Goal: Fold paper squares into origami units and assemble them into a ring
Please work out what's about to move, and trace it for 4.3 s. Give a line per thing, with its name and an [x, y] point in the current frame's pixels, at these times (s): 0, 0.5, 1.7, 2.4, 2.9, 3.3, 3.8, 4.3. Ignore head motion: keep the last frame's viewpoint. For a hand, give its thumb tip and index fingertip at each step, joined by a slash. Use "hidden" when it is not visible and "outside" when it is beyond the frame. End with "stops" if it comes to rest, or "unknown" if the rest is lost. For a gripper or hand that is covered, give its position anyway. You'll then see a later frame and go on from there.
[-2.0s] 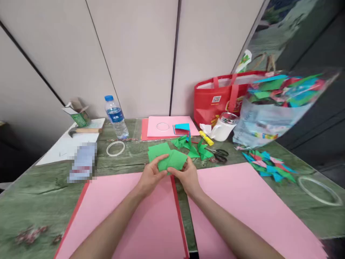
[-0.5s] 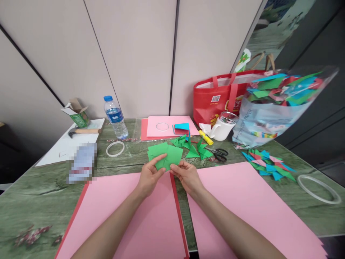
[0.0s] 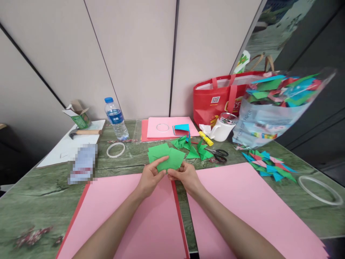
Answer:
folded green origami unit: [171, 160] [169, 159] [164, 160] [169, 162] [168, 168] [166, 165] [165, 166] [166, 160]
left hand: [168, 170]/[168, 157] [167, 170]/[166, 156] [164, 166]/[159, 157] [165, 167]/[162, 159] [166, 171]/[162, 151] [161, 162]/[160, 152] [161, 165]/[162, 156] [167, 170]/[166, 156]
right hand: [169, 170]/[171, 164] [171, 169]/[170, 160] [166, 171]/[167, 174] [159, 180]/[164, 176] [174, 165]/[177, 162] [175, 166]/[169, 161] [169, 179]/[167, 169] [169, 168]/[175, 165]

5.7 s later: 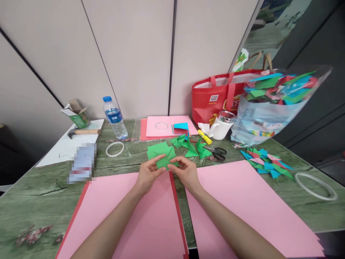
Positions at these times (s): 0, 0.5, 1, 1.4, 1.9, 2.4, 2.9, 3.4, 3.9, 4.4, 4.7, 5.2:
left hand: [167, 168]/[165, 155] [167, 168]/[167, 158] [167, 168]/[166, 159] [165, 167]/[164, 155] [167, 168]/[166, 157] [167, 172]/[167, 157] [167, 171]/[166, 151] [162, 164]/[159, 161] [164, 166]/[164, 162] [163, 168]/[165, 159] [164, 166]/[166, 162] [165, 165]/[163, 163]
right hand: [169, 165]/[171, 163] [170, 164]/[171, 164] [170, 169]/[172, 162] [171, 167]/[170, 161] [172, 169]/[171, 162] [170, 167]/[168, 164] [174, 165]/[170, 161] [172, 166]/[172, 155] [175, 165]/[174, 164] [170, 170]/[170, 163] [169, 168]/[170, 164] [169, 165]/[174, 161]

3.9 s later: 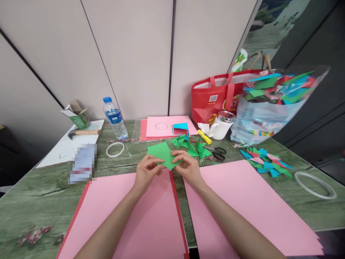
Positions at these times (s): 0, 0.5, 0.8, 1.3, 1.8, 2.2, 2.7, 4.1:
left hand: [164, 165]/[164, 161] [164, 167]/[165, 158] [164, 166]/[166, 162] [165, 164]/[164, 162] [166, 165]/[164, 160] [166, 165]/[163, 161] [167, 166]/[164, 162] [166, 166]/[159, 154]
right hand: [175, 164]/[174, 163] [170, 169]/[170, 163] [169, 168]/[170, 163] [170, 165]/[174, 160] [169, 163]/[176, 161] [169, 163]/[174, 162] [170, 164]/[179, 161] [168, 166]/[172, 159]

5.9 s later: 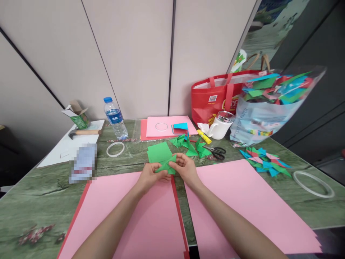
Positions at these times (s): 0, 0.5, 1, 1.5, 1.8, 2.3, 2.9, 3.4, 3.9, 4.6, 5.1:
folded green origami unit: [167, 166] [175, 162] [172, 164] [169, 164] [169, 166] [168, 165] [166, 166] [160, 166] [165, 165] stops
left hand: [171, 172]/[166, 173] [170, 169]/[169, 167] [167, 168]/[166, 170] [169, 170]/[166, 162] [171, 173]/[167, 171] [170, 169]/[169, 170] [166, 165]/[166, 168] [165, 165]/[164, 162] [168, 167]/[165, 166] [169, 169]/[171, 182] [172, 172]/[169, 185]
right hand: [169, 163]/[173, 156] [173, 160]/[173, 157] [170, 163]/[173, 162] [169, 165]/[172, 160] [168, 167]/[171, 162] [168, 165]/[175, 162] [167, 166]/[165, 159] [167, 166]/[165, 164] [168, 164]/[171, 165] stops

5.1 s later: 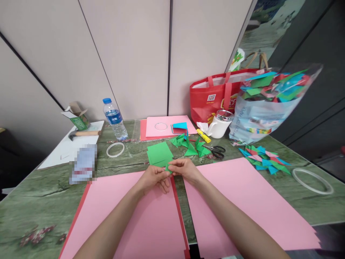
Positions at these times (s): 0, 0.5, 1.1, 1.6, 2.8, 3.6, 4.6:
folded green origami unit: [165, 168] [166, 170] [165, 165] [165, 165] [212, 144] stops
left hand: [171, 172]/[169, 185] [174, 173]/[170, 184] [169, 168]/[163, 181] [167, 168]/[159, 179] [159, 168]/[159, 160] [159, 166]/[159, 154] [160, 165]/[158, 157]
right hand: [169, 168]/[168, 165] [167, 166]/[167, 169] [169, 164]/[171, 168] [171, 162]/[171, 166] [174, 162]/[172, 155] [170, 164]/[168, 161] [171, 166]/[170, 162]

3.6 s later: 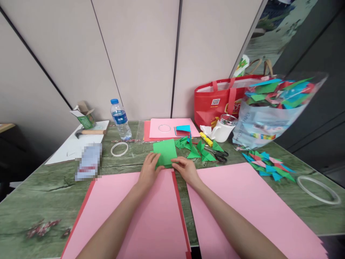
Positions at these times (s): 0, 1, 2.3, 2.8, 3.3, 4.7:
green paper square: [165, 153] [161, 153] [167, 162] [168, 163] [168, 163] [169, 166]
left hand: [162, 165]/[162, 154] [164, 164]/[162, 156] [166, 162]/[165, 157] [163, 160]/[165, 157] [164, 160]/[164, 158] [167, 163]/[167, 161]

